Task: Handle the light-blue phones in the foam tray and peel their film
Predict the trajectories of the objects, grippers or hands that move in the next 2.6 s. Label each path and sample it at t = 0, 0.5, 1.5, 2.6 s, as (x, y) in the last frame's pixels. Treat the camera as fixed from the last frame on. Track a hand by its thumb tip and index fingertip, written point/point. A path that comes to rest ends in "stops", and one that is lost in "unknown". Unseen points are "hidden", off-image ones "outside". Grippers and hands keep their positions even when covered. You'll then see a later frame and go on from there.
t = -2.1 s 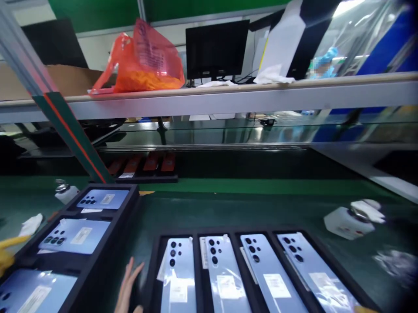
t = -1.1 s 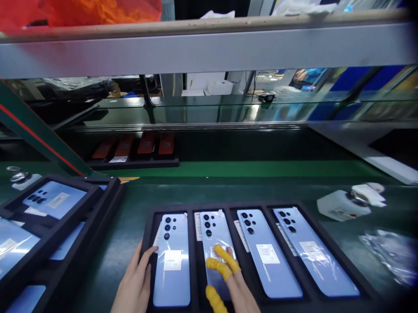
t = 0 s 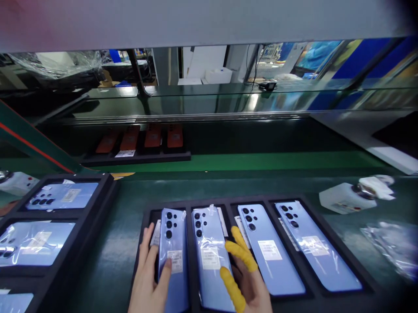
light-blue phone: (173, 260) (189, 259) (191, 262) (186, 264)
light-blue phone: (212, 257) (195, 256) (197, 259) (199, 267)
left hand: (168, 253)/(166, 235) (185, 255)/(184, 233) (192, 273)/(185, 237) (183, 265)/(186, 252)
right hand: (223, 267)/(223, 247) (206, 264)/(203, 235) (207, 262)/(204, 235) (205, 268)/(192, 261)

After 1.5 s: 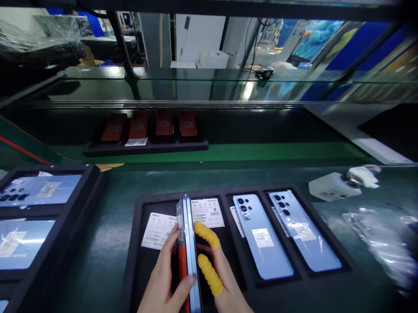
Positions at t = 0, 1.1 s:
light-blue phone: (193, 254) (196, 264)
left hand: (187, 268)/(179, 230) (178, 261)/(181, 246)
right hand: (203, 255)/(199, 227) (202, 264)/(187, 255)

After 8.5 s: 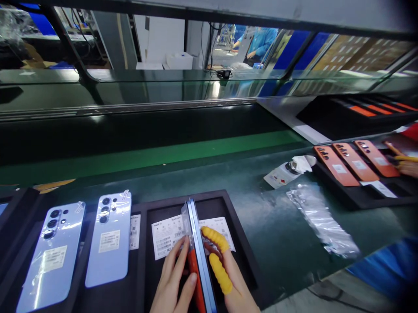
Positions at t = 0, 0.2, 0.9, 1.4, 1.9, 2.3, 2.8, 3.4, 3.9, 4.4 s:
light-blue phone: (195, 256) (195, 258) (177, 261) (182, 270) (187, 280) (188, 273) (176, 272) (169, 236) (209, 215) (209, 215)
light-blue phone: (202, 255) (202, 256) (217, 246) (196, 270) (203, 277) (205, 272) (232, 247) (222, 224) (240, 206) (240, 206)
left hand: (191, 268)/(187, 242) (190, 267)/(187, 241) (174, 251)/(168, 244) (182, 275)/(188, 253) (186, 283)/(189, 266) (182, 268)/(190, 256) (178, 273)/(175, 248) (168, 245)/(164, 229) (99, 252)/(108, 227) (76, 238)/(86, 218)
right hand: (212, 254)/(206, 229) (212, 252)/(206, 230) (222, 238)/(221, 227) (203, 271)/(186, 247) (207, 269)/(197, 265) (208, 258)/(196, 254) (227, 255)/(221, 236) (230, 230)/(227, 220) (230, 229)/(236, 212) (252, 198)/(259, 186)

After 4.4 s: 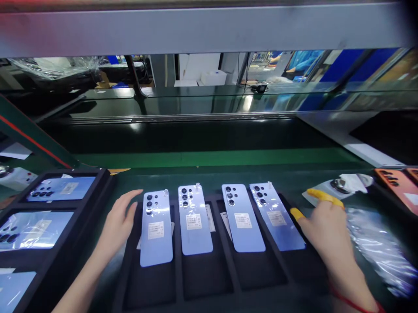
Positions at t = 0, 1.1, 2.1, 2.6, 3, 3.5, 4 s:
clear protective film: hidden hidden hidden (249, 210) (304, 209) (281, 204) hidden
right hand: (290, 206)/(298, 196) (184, 183)/(178, 177) (198, 186)/(196, 181) (272, 159)/(269, 156) (297, 169)/(293, 165) (279, 174)/(275, 172) (288, 181)/(280, 177)

